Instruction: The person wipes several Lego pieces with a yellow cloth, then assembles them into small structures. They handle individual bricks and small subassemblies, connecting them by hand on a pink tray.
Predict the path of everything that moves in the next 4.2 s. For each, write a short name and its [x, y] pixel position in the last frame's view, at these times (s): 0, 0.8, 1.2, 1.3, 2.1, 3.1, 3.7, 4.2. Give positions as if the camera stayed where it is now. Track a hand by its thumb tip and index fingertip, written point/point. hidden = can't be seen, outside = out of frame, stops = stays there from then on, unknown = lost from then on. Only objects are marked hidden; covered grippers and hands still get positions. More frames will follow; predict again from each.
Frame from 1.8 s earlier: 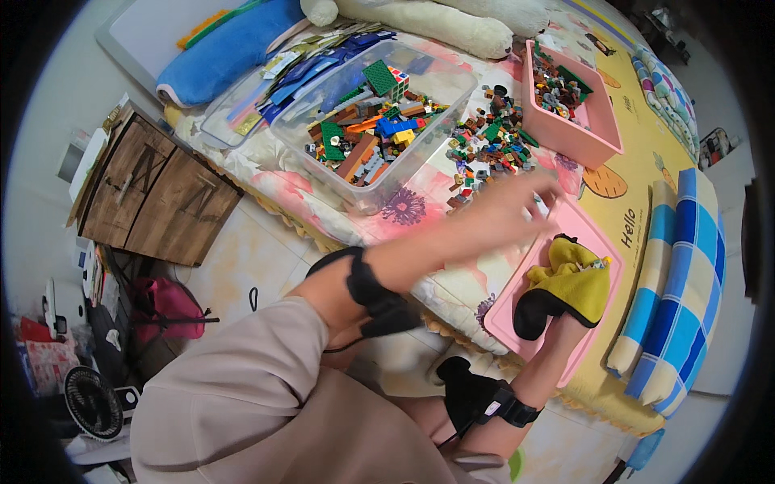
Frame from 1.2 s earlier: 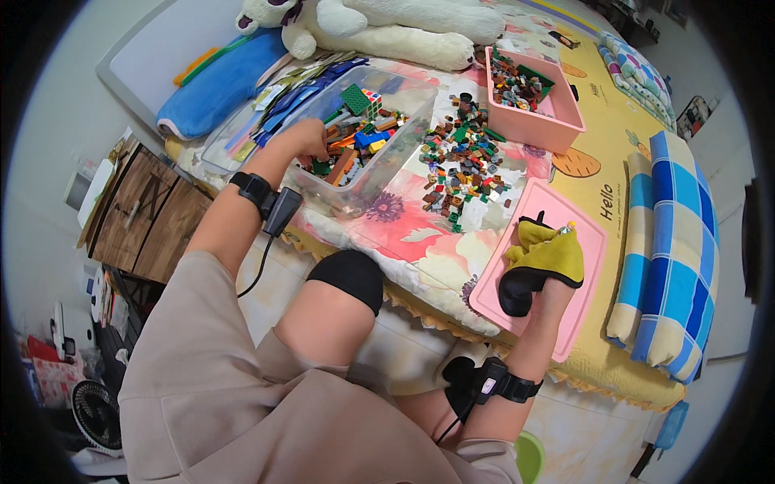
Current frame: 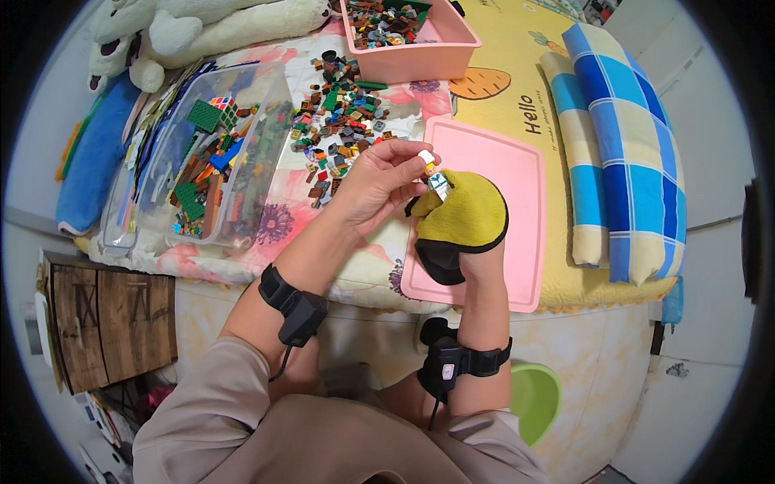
yellow and black cloth: [460, 220] [465, 216] [464, 216] [463, 216] [469, 223] [463, 223] [479, 215] [480, 214]
white Lego minifigure: [437, 183] [442, 177] [443, 176] [442, 176] [453, 184] [443, 172] hidden hidden
white minifigure helmet: [426, 156] [432, 154] [434, 155] [432, 155] [441, 164] [430, 147] hidden hidden
left hand: [420, 155]/[425, 149] [422, 154]/[435, 139] [423, 154]/[438, 140] [421, 155]/[435, 142] [434, 165]/[450, 155] [425, 155]/[435, 137] [181, 124]/[175, 99] [182, 153]/[178, 142]
right hand: [446, 201]/[450, 182] [444, 204]/[457, 180] [447, 199]/[455, 176] [446, 199]/[455, 175] [461, 202]/[468, 184] [454, 201]/[457, 177] [478, 196]/[477, 181] [526, 185]/[497, 177]

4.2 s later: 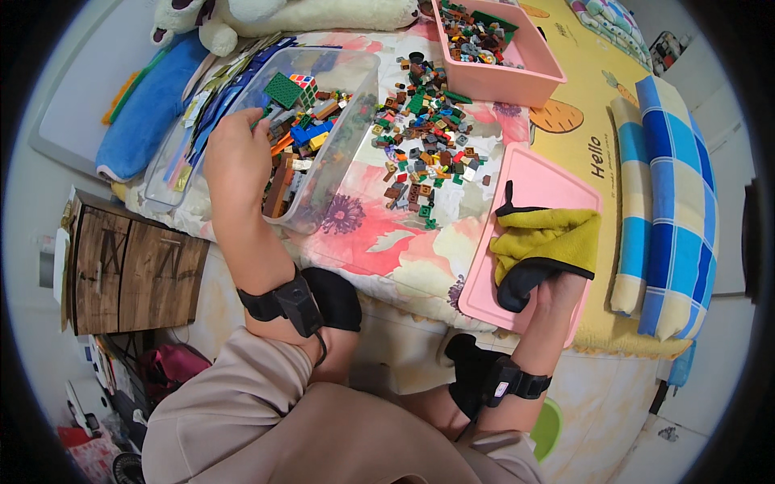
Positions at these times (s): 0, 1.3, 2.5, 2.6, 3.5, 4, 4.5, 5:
small white Lego brick: hidden [510, 189] [520, 207] [524, 207] [544, 210] [551, 207] [523, 210] [516, 211]
light gray Lego brick: hidden hidden hidden hidden hidden [472, 133] [512, 210] [510, 212]
left hand: [260, 123]/[257, 110] [500, 198]/[502, 186] [507, 203]/[513, 201] [509, 206]/[515, 201] [454, 144]/[451, 128] [473, 140]/[471, 132] [505, 207]/[512, 202] [505, 209]/[514, 201]
right hand: [590, 228]/[565, 215] [534, 220]/[529, 204] [527, 218]/[534, 203] [525, 219]/[530, 206] [555, 216]/[548, 212] [562, 219]/[550, 210] [538, 220]/[530, 208] [528, 224]/[526, 213]

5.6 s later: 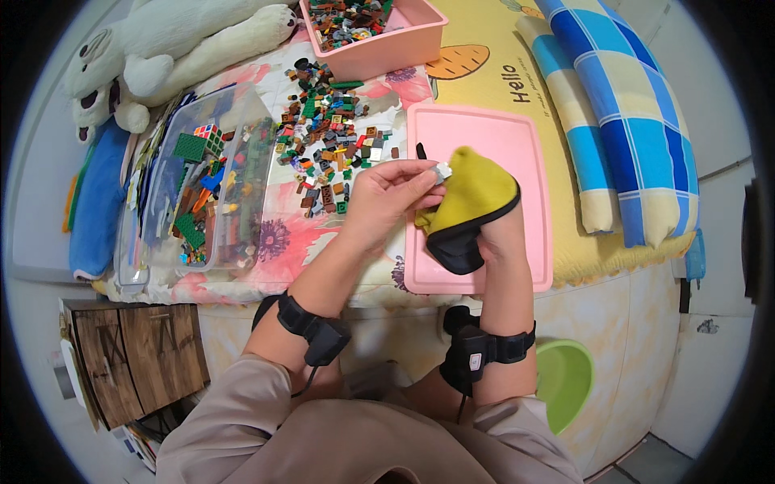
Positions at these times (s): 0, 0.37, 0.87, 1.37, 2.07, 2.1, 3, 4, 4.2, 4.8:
yellow and black cloth: [467, 203] [475, 190] [492, 211] stops
small white Lego brick: [444, 169] [320, 114] [333, 121] [343, 123] [395, 135] [394, 133] [414, 146] [420, 166] [414, 159] [398, 141]
light gray Lego brick: [437, 175] [316, 119] [330, 128] [341, 130] [395, 144] [393, 142] [416, 153] [422, 174] [420, 173] [401, 149]
tan Lego brick: hidden hidden hidden hidden [427, 153] [426, 155] [416, 163] [419, 185] [418, 181] [417, 166]
left hand: [429, 173]/[433, 159] [316, 118]/[316, 116] [321, 126]/[328, 120] [330, 129]/[339, 118] [385, 144]/[394, 132] [384, 143]/[392, 130] [402, 153]/[410, 147] [410, 168]/[416, 161] [408, 166]/[414, 158] [381, 147]/[394, 143]
right hand: [468, 168]/[460, 161] [485, 191]/[491, 175] [406, 146]/[408, 127] [382, 129]/[387, 119] [429, 162]/[433, 147] [428, 164]/[432, 149] [427, 171]/[428, 155] [415, 189]/[413, 155] [413, 188]/[413, 154] [419, 170]/[429, 156]

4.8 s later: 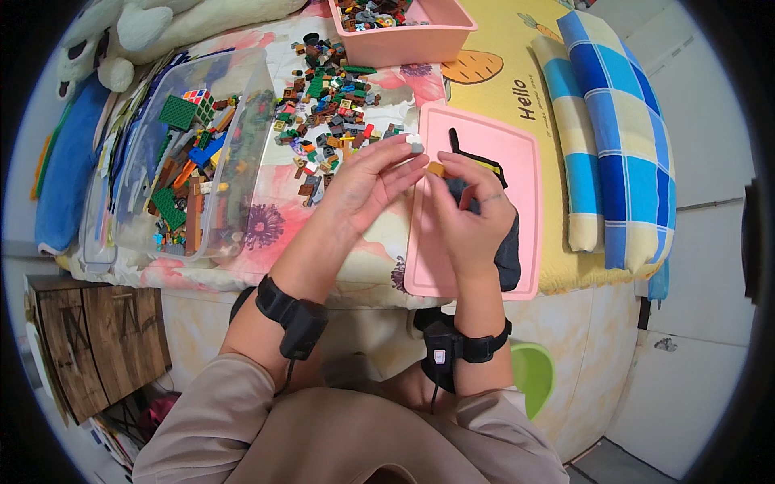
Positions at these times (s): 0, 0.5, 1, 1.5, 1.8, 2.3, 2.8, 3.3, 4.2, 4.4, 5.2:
small white Lego brick: [414, 139] [442, 176] [443, 167] [442, 183] [443, 185] [451, 183] hidden hidden [370, 138] hidden hidden
light gray Lego brick: [417, 148] [438, 176] [437, 166] [437, 182] [437, 185] [446, 184] hidden hidden [364, 142] hidden hidden
tan Lego brick: [436, 169] [451, 178] [455, 173] [452, 185] [453, 184] [460, 185] [388, 158] [323, 137] [381, 134] [383, 141] [387, 158]
left hand: [397, 143]/[408, 140] [426, 168]/[433, 160] [427, 162]/[433, 157] [428, 176]/[430, 174] [431, 177]/[443, 172] [434, 177]/[447, 169] [353, 117]/[364, 116] [305, 136]/[315, 133] [373, 144]/[377, 129] [369, 139]/[377, 132] [374, 149]/[386, 145]
right hand: [437, 174]/[450, 161] [440, 189]/[455, 170] [450, 182]/[459, 162] [448, 192]/[456, 175] [445, 197]/[456, 178] [445, 198]/[455, 178] [407, 158]/[410, 129] [403, 146]/[396, 136] [397, 154]/[401, 127] [400, 155]/[405, 130] [401, 167]/[405, 140]

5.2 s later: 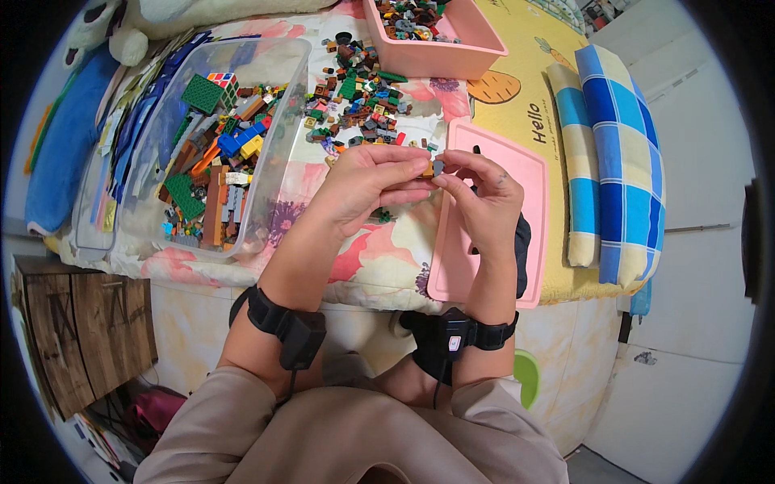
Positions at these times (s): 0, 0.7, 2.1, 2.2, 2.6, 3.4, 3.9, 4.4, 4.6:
tan Lego brick: [427, 169] [425, 153] [428, 152] [427, 154] [390, 135] [374, 130] [409, 159] [416, 166] [414, 165]
dark gray Lego brick: [437, 167] [433, 151] [439, 153] [438, 154] [395, 150] [382, 126] [419, 159] [424, 166] [422, 164]
small green Lego piece: hidden hidden hidden hidden hidden [405, 160] [431, 164] stops
left hand: [419, 160]/[425, 157] [412, 152]/[418, 145] [420, 154]/[423, 141] [419, 155]/[423, 143] [391, 138]/[390, 130] [377, 136]/[373, 127] [410, 171]/[415, 149] [421, 178]/[424, 158] [419, 176]/[422, 155]
right hand: [439, 179]/[446, 155] [429, 170]/[440, 148] [434, 170]/[447, 141] [435, 170]/[448, 142] [440, 159]/[440, 143] [407, 167]/[413, 164] [443, 165]/[435, 155] [442, 170]/[437, 165] [436, 171]/[435, 167]

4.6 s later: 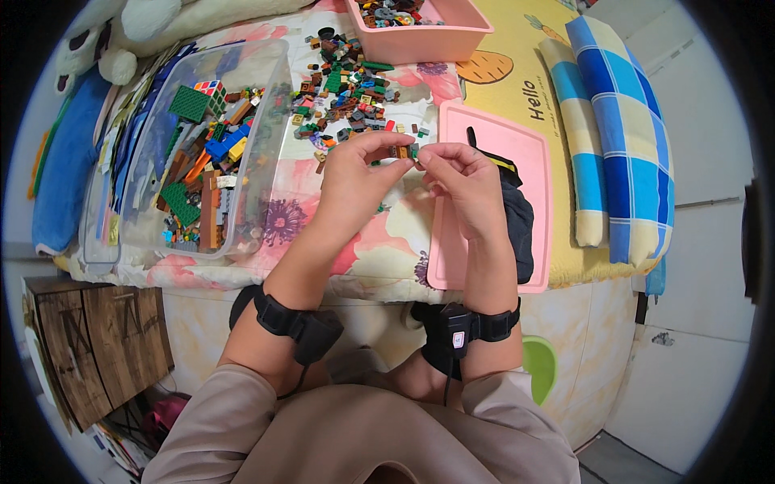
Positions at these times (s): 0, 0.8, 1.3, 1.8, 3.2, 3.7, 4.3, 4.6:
tan Lego brick: [402, 151] [413, 156] [420, 159] hidden [419, 145] hidden hidden hidden
dark gray Lego brick: [411, 150] [406, 146] [420, 144] [417, 137] [418, 131] [408, 137] [382, 126] [369, 121]
small green Lego piece: [415, 151] [413, 153] [432, 144] [422, 148] [430, 151] [422, 138] [351, 95] [370, 106]
green Lego brick: hidden hidden hidden hidden hidden hidden [373, 193] [397, 160]
left hand: [408, 163]/[410, 141] [397, 138]/[404, 131] [406, 149]/[412, 138] [404, 146]/[410, 133] [416, 156]/[423, 121] [413, 149]/[414, 131] [337, 101]/[341, 91] [353, 111]/[361, 104]
right hand: [425, 156]/[424, 151] [427, 153]/[421, 149] [442, 143]/[434, 132] [433, 153]/[433, 141] [433, 162]/[436, 147] [430, 151]/[433, 133] [375, 200]/[378, 183] [404, 159]/[397, 151]

